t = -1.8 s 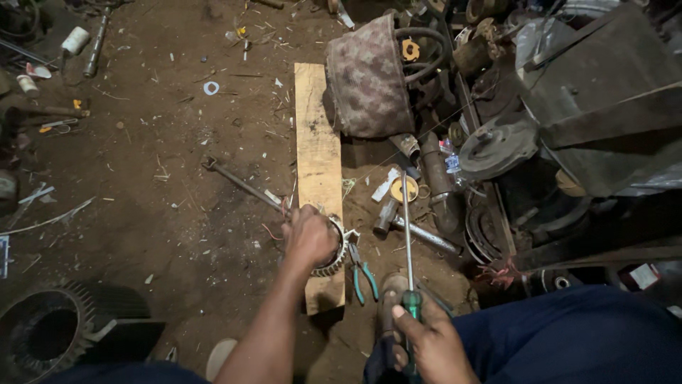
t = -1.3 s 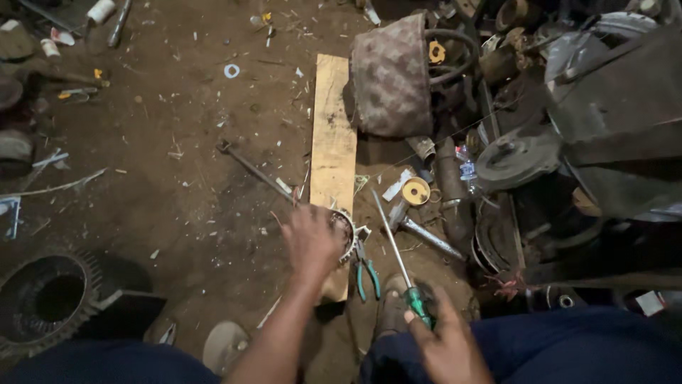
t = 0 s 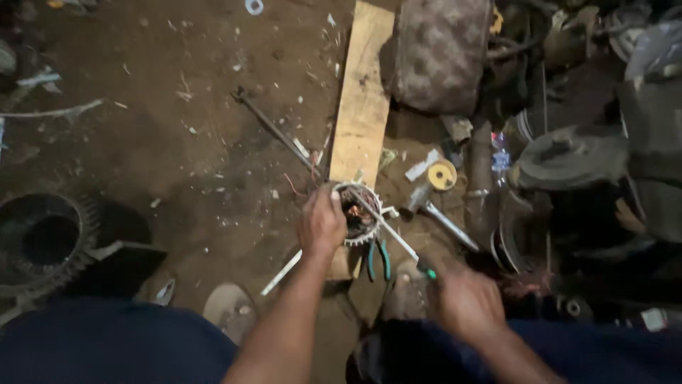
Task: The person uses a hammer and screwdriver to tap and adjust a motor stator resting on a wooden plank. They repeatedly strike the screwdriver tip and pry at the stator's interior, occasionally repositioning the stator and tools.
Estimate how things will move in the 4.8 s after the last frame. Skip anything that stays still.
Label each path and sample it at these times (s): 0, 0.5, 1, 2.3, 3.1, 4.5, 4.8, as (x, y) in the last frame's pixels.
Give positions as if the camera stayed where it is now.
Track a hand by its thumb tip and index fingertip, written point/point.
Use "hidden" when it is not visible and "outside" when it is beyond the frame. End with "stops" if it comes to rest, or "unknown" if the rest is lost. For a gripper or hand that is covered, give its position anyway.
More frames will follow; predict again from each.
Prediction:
long green-handled screwdriver: (405, 246) (425, 220) (394, 226) (381, 237) stops
large pincers with long teal handles: (445, 298) (445, 298) (445, 298) hidden (442, 240) (408, 238) (385, 221)
left hand: (336, 193)/(332, 183) (354, 203)/(332, 183) (361, 217)/(329, 181) (343, 214)/(337, 195) (357, 170)/(349, 165) (397, 254)/(401, 267) (369, 244)/(386, 258)
right hand: (431, 287)/(422, 251) (444, 258)/(452, 233) (403, 244)/(409, 224) (439, 278)/(443, 279) (438, 222)/(443, 214) (473, 238)/(459, 207) (434, 189)/(424, 197)

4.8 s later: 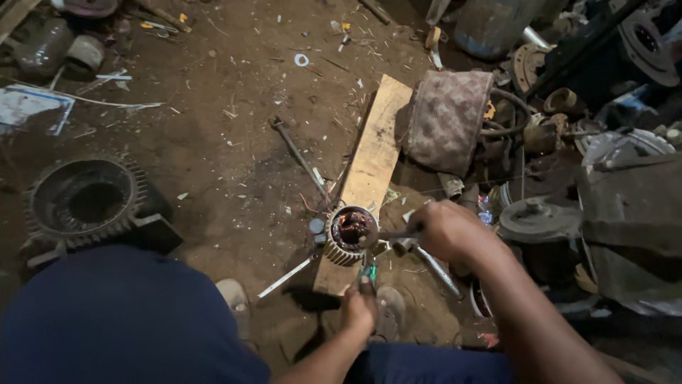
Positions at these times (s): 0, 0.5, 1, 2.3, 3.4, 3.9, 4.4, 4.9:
large pincers with long teal handles: (382, 247) (377, 270) (378, 298) (368, 267) (367, 266) (377, 261) (387, 257) (432, 265)
left hand: (366, 265)/(377, 282) (379, 254)/(363, 268) (392, 299)/(381, 307) (330, 231)/(310, 227) (356, 234)/(332, 207) (357, 280)/(356, 293) (359, 279)/(353, 302) (356, 253)/(340, 213)
right hand: (428, 223)/(418, 230) (381, 316)/(375, 312) (366, 336)/(357, 336) (354, 314)/(365, 290) (352, 308)/(353, 319) (366, 282)/(363, 297) (376, 276)/(383, 292) (429, 292)/(444, 296)

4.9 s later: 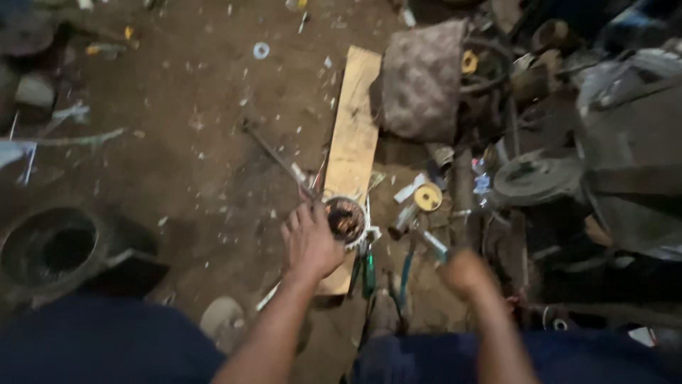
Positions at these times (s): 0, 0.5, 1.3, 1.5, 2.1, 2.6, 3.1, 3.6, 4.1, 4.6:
long green-handled screwdriver: (369, 254) (369, 254) (369, 254) (369, 254) (369, 254) (416, 186) (422, 262) (381, 242) (378, 234) (377, 291)
large pincers with long teal handles: (420, 251) (378, 262) stops
left hand: (344, 247)/(320, 208) (337, 214)/(314, 204) (316, 224)/(305, 229) (306, 230)/(295, 243) (290, 228)/(285, 233) (334, 237)/(323, 239) (296, 211)/(288, 205) (331, 190)/(321, 187) (340, 193)/(323, 202) (336, 195)/(321, 202)
right hand: (432, 271)/(449, 271) (338, 260)/(361, 245) (369, 229)/(377, 225) (401, 214)/(403, 214) (374, 262)/(375, 260) (400, 200)/(412, 190) (467, 290)/(441, 254) (435, 233)/(442, 252) (424, 238)/(419, 229) (408, 345)/(402, 308)

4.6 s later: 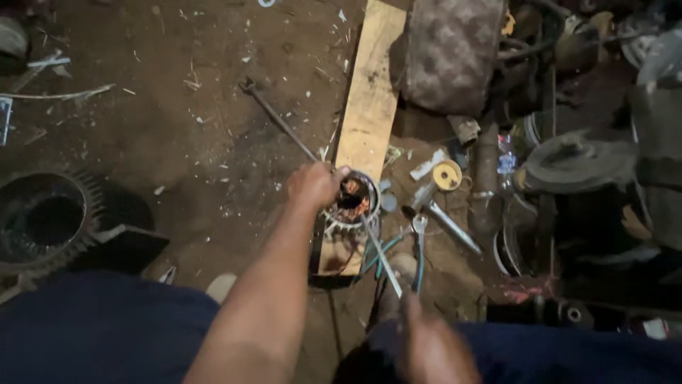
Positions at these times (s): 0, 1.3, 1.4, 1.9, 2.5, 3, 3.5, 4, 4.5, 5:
small finned motor stator with copper windings: (352, 199) (361, 199) (358, 197) (363, 201) (365, 191) stops
long green-handled screwdriver: (391, 275) (364, 250) (379, 249) (439, 245) (452, 240) (451, 231) (444, 233) (409, 241) (427, 254) (424, 257)
left hand: (350, 170)/(331, 177) (332, 181)/(326, 180) (331, 184)/(328, 182) (332, 179)/(329, 176) (341, 189)/(323, 177) (339, 187)/(322, 171) (338, 193)/(323, 181) (330, 191)/(322, 181) (322, 169)/(318, 162) (329, 168)/(326, 162)
right hand: (420, 331)/(415, 292) (374, 294)/(357, 271) (376, 228)/(367, 211) (470, 262)/(461, 241) (513, 268)/(492, 246) (510, 284)/(490, 234) (498, 263)/(488, 237) (465, 269)/(463, 244) (470, 294)/(472, 267) (456, 301)/(463, 283)

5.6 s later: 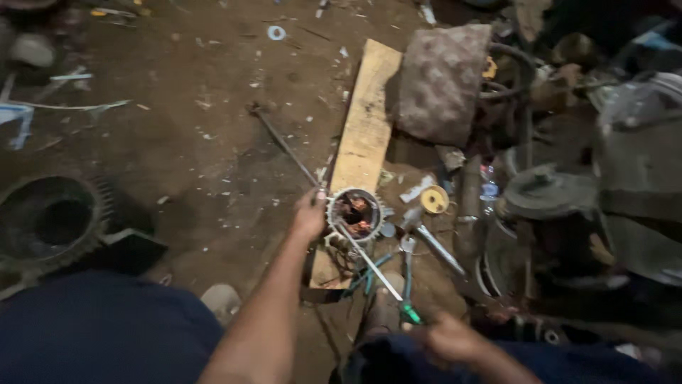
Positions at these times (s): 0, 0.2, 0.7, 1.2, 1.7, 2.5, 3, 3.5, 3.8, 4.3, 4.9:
long green-handled screwdriver: (384, 281) (364, 274) (367, 273) (398, 275) (398, 276) (377, 273) (364, 263) (544, 233) (502, 227) (477, 224) (432, 283)
left hand: (325, 186)/(317, 181) (325, 189)/(319, 183) (327, 191)/(320, 186) (328, 189)/(320, 184) (327, 192)/(319, 186) (329, 188)/(323, 183) (324, 191)/(316, 188) (331, 219)/(335, 199) (326, 209)/(324, 203) (331, 206)/(318, 194) (336, 202)/(323, 172)
right hand: (403, 323)/(403, 319) (379, 323)/(381, 306) (384, 318)/(386, 298) (429, 315)/(429, 288) (425, 314)/(423, 288) (399, 322)/(408, 288) (352, 285)/(360, 280) (484, 269)/(488, 267) (459, 270)/(460, 267) (443, 269)/(444, 271) (463, 324)/(455, 279)

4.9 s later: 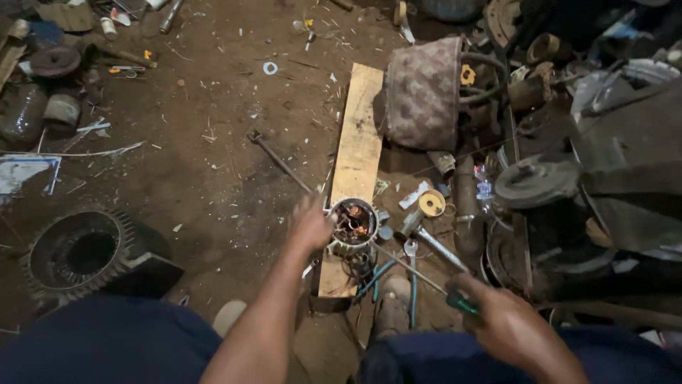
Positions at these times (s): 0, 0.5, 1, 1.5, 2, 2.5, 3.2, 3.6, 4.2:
long green-handled screwdriver: (428, 282) (397, 273) (365, 233) (331, 192) (461, 258) (442, 255) (423, 251) stops
left hand: (335, 216)/(321, 189) (323, 213)/(315, 202) (341, 190)/(352, 188) (335, 209)/(347, 192) (340, 231)/(338, 209) (335, 228)/(328, 210) (358, 260)/(332, 224) (353, 262)/(342, 232) (346, 251)/(348, 240)
right hand: (462, 319)/(451, 277) (436, 317)/(414, 277) (322, 238)/(327, 237) (315, 179)/(320, 171) (452, 261)/(451, 257) (342, 224)/(358, 202) (419, 268)/(433, 273) (402, 297)/(411, 282) (410, 271)/(417, 285)

